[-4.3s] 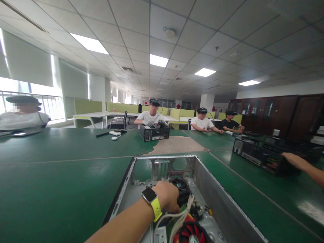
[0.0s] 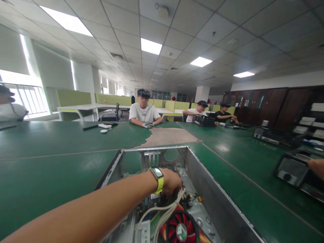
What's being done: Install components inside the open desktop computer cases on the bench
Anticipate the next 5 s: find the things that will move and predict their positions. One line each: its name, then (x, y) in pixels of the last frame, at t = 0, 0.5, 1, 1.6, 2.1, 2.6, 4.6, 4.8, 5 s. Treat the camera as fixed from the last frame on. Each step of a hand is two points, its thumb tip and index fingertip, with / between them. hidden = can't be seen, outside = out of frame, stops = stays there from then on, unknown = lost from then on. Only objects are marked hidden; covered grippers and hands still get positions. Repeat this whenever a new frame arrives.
silver computer case with red fan: (167, 199) (167, 199) (167, 199) (167, 199) (167, 199) (167, 199) (145, 149) (146, 142) (145, 142)
left hand: (168, 202)/(175, 199) (167, 209)/(173, 204) (173, 167)/(172, 166) (160, 182)/(162, 179) (158, 191)/(164, 188) (158, 201)/(164, 191) (140, 166)/(134, 175) (133, 191)/(124, 195) (132, 189)/(122, 194)

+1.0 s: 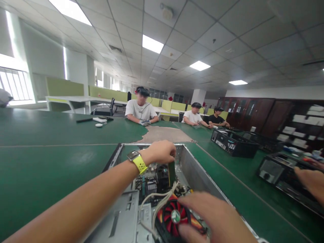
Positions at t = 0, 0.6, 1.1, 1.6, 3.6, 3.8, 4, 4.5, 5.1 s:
silver computer case with red fan: (162, 196) (162, 196) (162, 196) (162, 196) (143, 144) (143, 139) stops
left hand: (172, 160)/(171, 160) (160, 173)/(161, 170) (156, 181)/(161, 179) (156, 191)/(161, 183) (141, 159)/(135, 166) (130, 182)/(122, 186) (129, 181)/(121, 185) stops
right hand: (182, 213)/(178, 193) (190, 213)/(197, 210) (176, 186)/(173, 186) (178, 181)/(177, 182) (130, 145)/(138, 142) (131, 136)/(140, 135) (132, 136)/(141, 136) (134, 130)/(141, 133) (136, 132)/(141, 133)

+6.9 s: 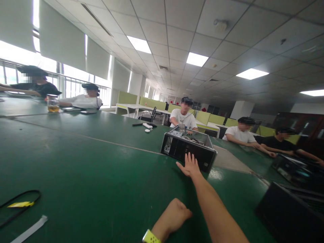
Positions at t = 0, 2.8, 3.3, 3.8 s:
black computer case with red card: (294, 215) (294, 215) (252, 195) (225, 182)
right hand: (178, 163)/(187, 155) outside unknown

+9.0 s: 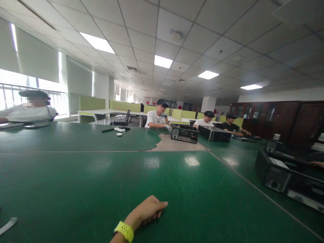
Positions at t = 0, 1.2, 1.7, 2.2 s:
black computer case with blue fan: (293, 180) hidden (201, 214) (201, 214)
left hand: (169, 201)/(159, 217) (171, 165)/(164, 177) (200, 213)/(204, 214) (188, 209)/(191, 207)

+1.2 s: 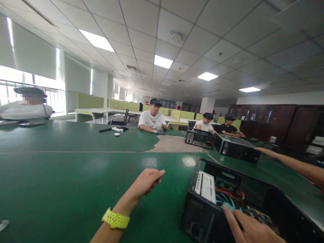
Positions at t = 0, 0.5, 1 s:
left hand: (167, 169)/(160, 181) (196, 217)/(199, 218) (184, 213)/(186, 211)

